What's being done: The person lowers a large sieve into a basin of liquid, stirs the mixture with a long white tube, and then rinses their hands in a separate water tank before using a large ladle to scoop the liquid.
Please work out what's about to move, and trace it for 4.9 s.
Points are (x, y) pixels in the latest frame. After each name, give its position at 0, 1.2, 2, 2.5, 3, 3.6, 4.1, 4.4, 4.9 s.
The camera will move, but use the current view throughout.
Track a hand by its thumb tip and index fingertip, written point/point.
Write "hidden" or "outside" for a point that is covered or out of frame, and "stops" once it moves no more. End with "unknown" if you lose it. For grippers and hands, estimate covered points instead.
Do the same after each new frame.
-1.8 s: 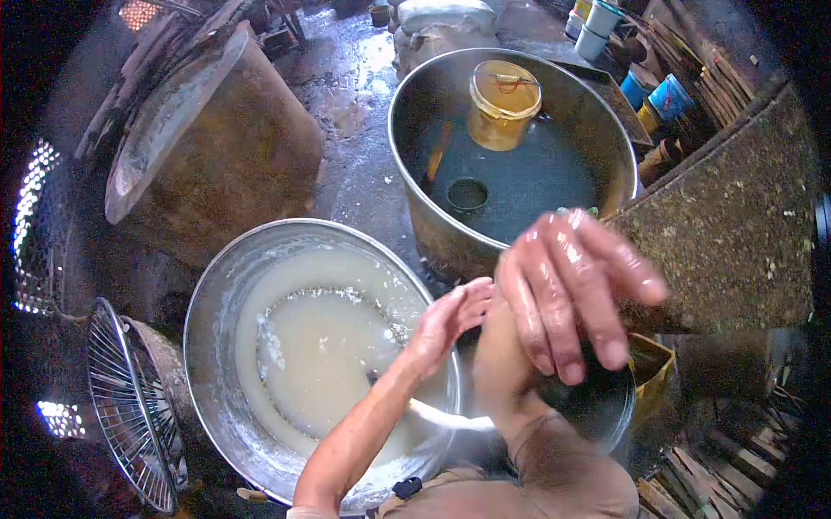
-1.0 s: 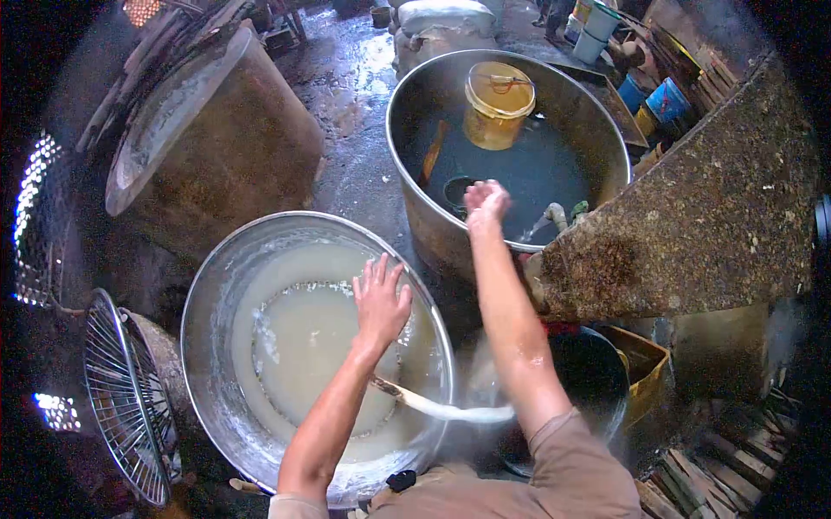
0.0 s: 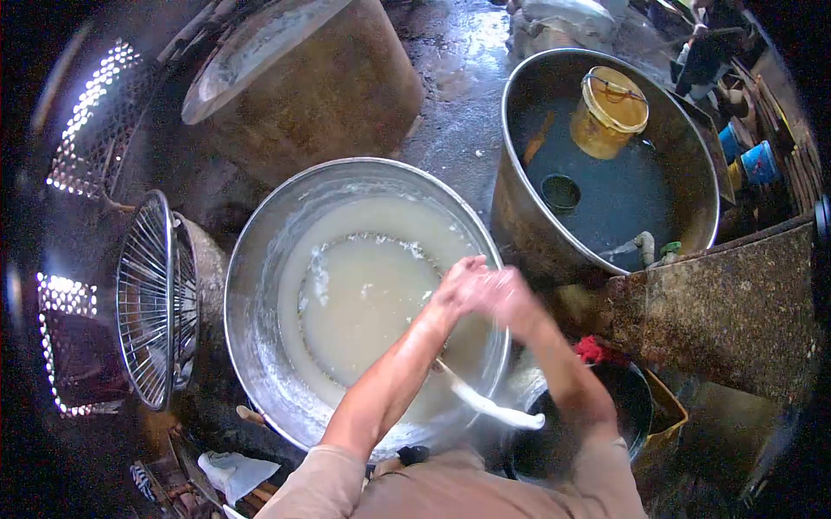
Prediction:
large metal ladle with wooden handle: (251, 415) (251, 415) (251, 415) (251, 415) (251, 415) (251, 415) (251, 415) (251, 415) (271, 437)
left hand: (475, 252)/(487, 253) (432, 247)/(464, 241) (465, 312)/(467, 307) (497, 268)/(494, 241) (501, 246)/(509, 235) (465, 279)/(504, 276) (495, 512)/(509, 509) (360, 476)/(355, 464) (271, 499)/(269, 496)
right hand: (472, 292)/(458, 292) (633, 236)/(628, 223) (393, 321)/(411, 314) (624, 231)/(621, 233) (617, 209)/(609, 214) (554, 303)/(529, 255) (497, 293)/(495, 287) (349, 373)/(345, 370) (249, 450)/(242, 443)

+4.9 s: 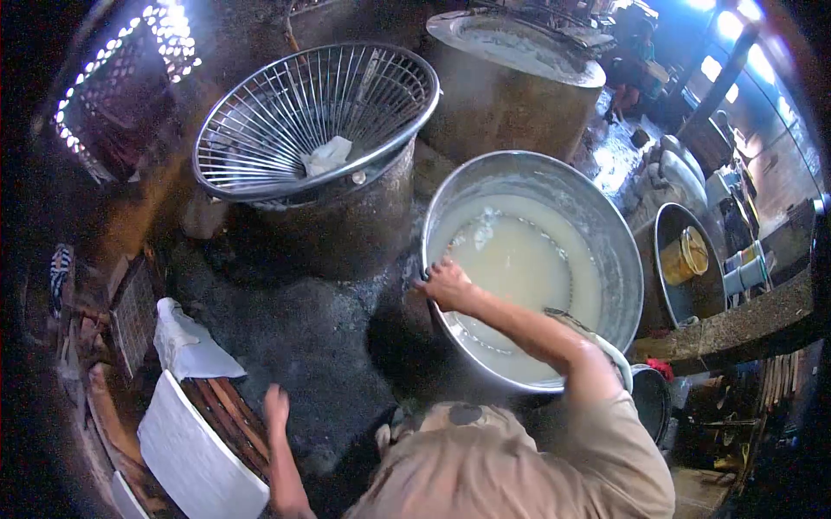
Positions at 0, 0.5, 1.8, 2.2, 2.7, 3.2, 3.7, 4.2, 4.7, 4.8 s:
large metal ladle with wooden handle: (431, 296) (387, 296) (492, 276) (552, 269) (660, 334) (567, 266) (514, 263) (489, 281) (614, 294) (634, 308)
left hand: (283, 390)/(280, 384) (339, 342)/(344, 342) (377, 380)/(373, 381) (397, 300)/(398, 301) (426, 260)/(426, 257) (455, 268)/(434, 259) (456, 271)/(433, 266) (443, 284)/(426, 271) (446, 261)/(437, 249) (447, 252)/(437, 242)
right hand: (429, 286)/(421, 273) (444, 271)/(432, 254) (499, 303)/(496, 307) (549, 309)/(551, 312) (641, 347)/(641, 352) (561, 302)/(563, 303) (531, 286)/(536, 288) (489, 313)/(488, 316) (597, 330)/(599, 335) (609, 337)/(610, 341)

